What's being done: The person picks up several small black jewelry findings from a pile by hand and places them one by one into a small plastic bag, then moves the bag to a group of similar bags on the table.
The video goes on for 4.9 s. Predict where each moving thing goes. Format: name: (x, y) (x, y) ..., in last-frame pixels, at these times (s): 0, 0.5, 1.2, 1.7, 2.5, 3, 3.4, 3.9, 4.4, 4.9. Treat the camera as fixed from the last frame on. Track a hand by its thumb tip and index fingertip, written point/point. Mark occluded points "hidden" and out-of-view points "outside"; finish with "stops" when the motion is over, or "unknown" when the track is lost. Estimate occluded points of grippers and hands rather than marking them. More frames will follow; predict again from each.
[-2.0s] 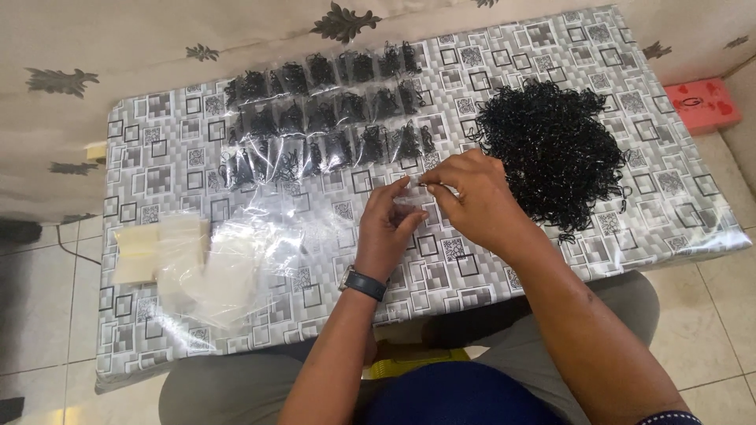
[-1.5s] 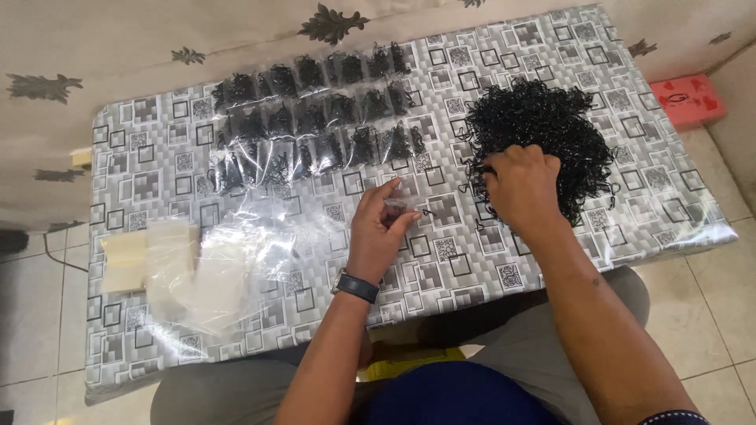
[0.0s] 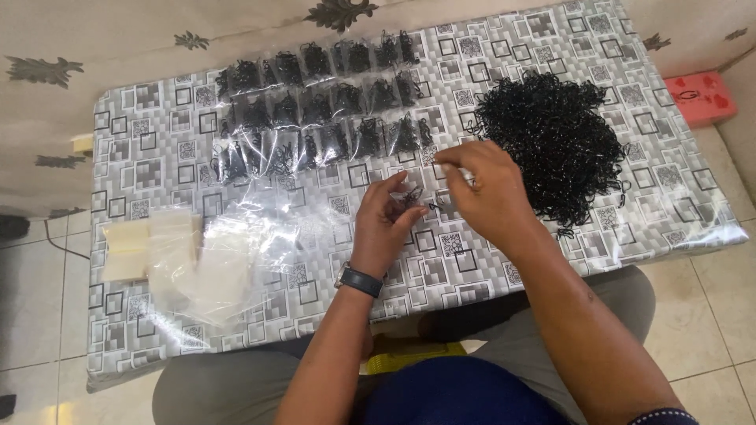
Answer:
small clear plastic bag of black findings: (402, 203) (398, 199) (405, 205) (408, 202) (409, 203) (407, 200) (411, 197) (373, 189) (400, 198) (416, 214)
left hand: (425, 209)/(405, 172) (420, 206)/(397, 171) (431, 213)/(409, 173) (429, 212)/(408, 174) (430, 214)/(409, 173) (428, 212)/(406, 173) (421, 213)/(409, 183) (373, 189)/(382, 190) (413, 209)/(407, 198) (420, 226)/(427, 202)
right hand: (448, 169)/(435, 165) (476, 197)/(482, 180) (438, 184)/(433, 179) (466, 169)/(456, 162) (437, 178)/(436, 170) (436, 180)/(428, 168) (437, 196)/(431, 166) (400, 217)/(393, 202) (507, 186)/(504, 185) (453, 184)/(451, 176)

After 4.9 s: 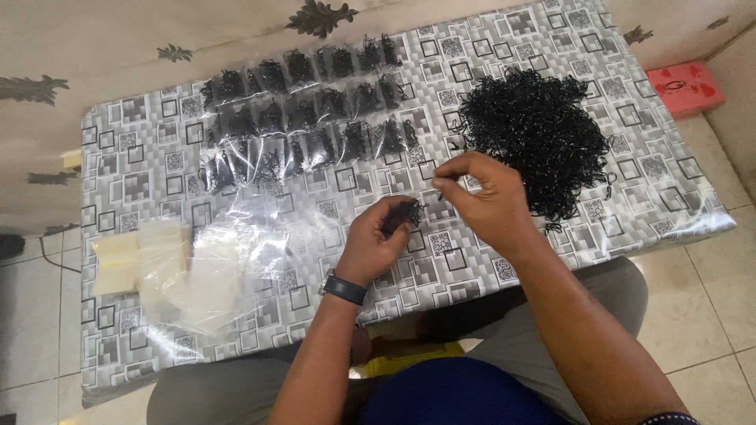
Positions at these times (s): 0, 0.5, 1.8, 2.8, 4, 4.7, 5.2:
small clear plastic bag of black findings: (402, 214) (398, 219) (389, 200) (387, 199) (395, 216) (399, 224) (396, 226)
small black jewelry finding: (438, 190) (413, 196) hidden hidden hidden hidden hidden
small black jewelry finding: hidden hidden hidden hidden hidden (410, 199) (407, 214)
left hand: (406, 225)/(412, 201) (403, 229)/(410, 197) (396, 214)/(392, 190) (395, 209)/(392, 194) (401, 219)/(393, 195) (411, 235)/(404, 192) (410, 238)/(403, 193)
right hand: (435, 183)/(433, 174) (420, 193)/(415, 192) (425, 221)/(427, 197) (450, 205)/(458, 187) (459, 200)/(459, 195) (419, 202)/(415, 199) (417, 212)/(410, 214)

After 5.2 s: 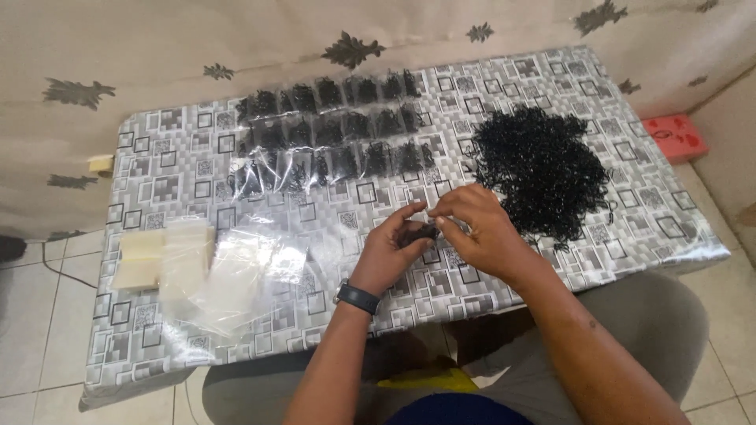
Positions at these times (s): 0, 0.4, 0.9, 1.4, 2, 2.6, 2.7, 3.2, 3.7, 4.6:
small clear plastic bag of black findings: (417, 231) (409, 226) (404, 221) (410, 223) (416, 226) (415, 226) (414, 225) (414, 219) (413, 224) (407, 219)
small black jewelry finding: hidden hidden hidden hidden (445, 194) (422, 192) (419, 193) hidden hidden hidden
left hand: (430, 244)/(425, 201) (419, 231)/(414, 202) (413, 227)/(404, 196) (426, 235)/(416, 201) (432, 239)/(425, 205) (432, 239)/(426, 205) (432, 238)/(424, 205) (430, 233)/(420, 202) (420, 216)/(422, 213) (406, 212)/(411, 208)
right hand: (440, 217)/(433, 219) (440, 250)/(442, 233) (438, 249)/(448, 223) (490, 205)/(489, 203) (445, 201)/(445, 194) (430, 196)/(423, 192) (426, 193)/(418, 191) (431, 194)/(420, 186) (443, 208)/(435, 205) (437, 209)/(430, 209)

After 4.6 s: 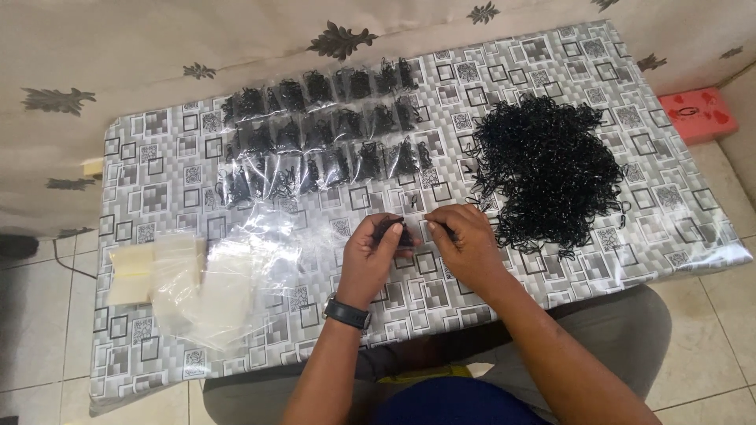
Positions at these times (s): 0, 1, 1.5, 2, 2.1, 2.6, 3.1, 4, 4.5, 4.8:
small clear plastic bag of black findings: (399, 234) (407, 230) (413, 232) (392, 220) (392, 220) (370, 187) (328, 114) (363, 69) (367, 69) (368, 74)
left hand: (398, 227)/(403, 221) (405, 228)/(408, 219) (413, 240)/(410, 217) (389, 228)/(387, 215) (388, 229)/(386, 215) (370, 203)/(366, 189) (331, 120)/(333, 129) (358, 82)/(349, 75) (383, 94)/(382, 75) (379, 102)/(374, 84)
right hand: (432, 221)/(425, 220) (432, 227)/(428, 232) (432, 238)/(431, 239) (411, 258)/(412, 229) (415, 260)/(415, 240) (441, 276)/(442, 252) (437, 273)/(436, 254) (440, 267)/(438, 251) stops

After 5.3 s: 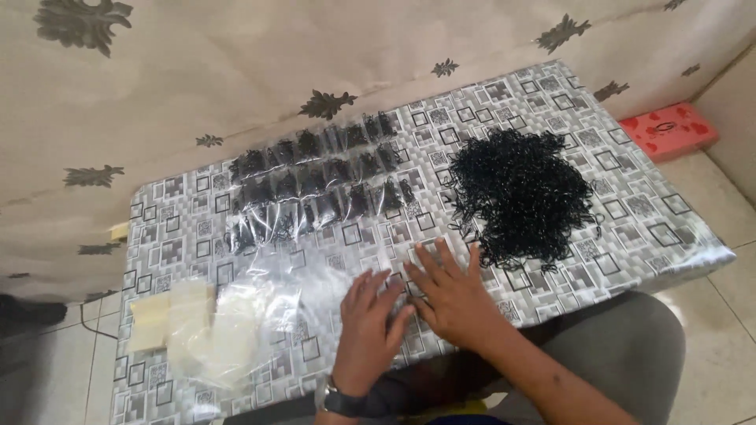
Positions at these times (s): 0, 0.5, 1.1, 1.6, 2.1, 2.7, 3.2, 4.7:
small clear plastic bag: hidden hidden hidden hidden hidden (247, 319) (247, 321) (417, 265)
left hand: (410, 309)/(405, 283) (408, 324)/(405, 306) (410, 326)/(407, 308) (504, 379)/(511, 337) (668, 414)/(630, 344) (262, 348)/(245, 325) (249, 326)/(250, 310) (410, 264)/(410, 253)
right hand: (409, 302)/(402, 261) (499, 231)/(525, 202) (505, 223)/(501, 212) (494, 207)/(510, 190) (492, 237)/(499, 203) (497, 226)/(498, 213) (481, 231)/(480, 218) (429, 257)/(432, 257)

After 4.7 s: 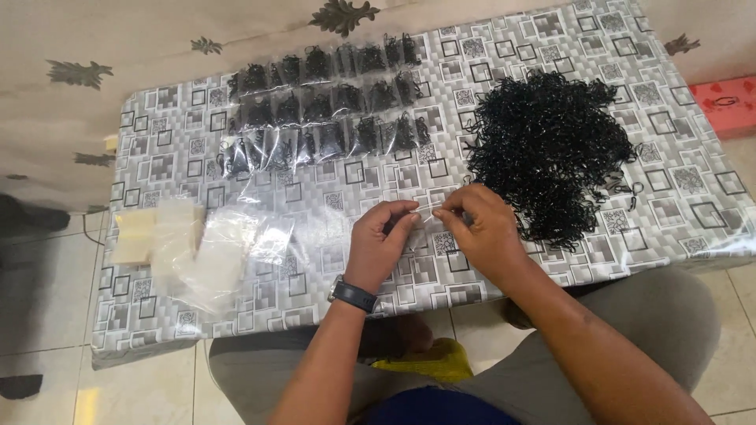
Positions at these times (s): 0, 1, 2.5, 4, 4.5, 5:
small clear plastic bag: (423, 217) (410, 187) (397, 189) (395, 195) (397, 205) (389, 200)
small black jewelry finding: hidden hidden (406, 173) (400, 194) (415, 188) (386, 194)
left hand: (416, 215)/(418, 202) (413, 187)/(401, 154) (403, 203)/(390, 162) (413, 208)/(391, 160) (390, 192)/(389, 169) (381, 186)/(392, 172)
right hand: (438, 210)/(441, 210) (426, 184)/(411, 179) (408, 173)/(409, 162) (404, 196)/(406, 193) (418, 189)/(420, 183) (398, 205)/(390, 192)

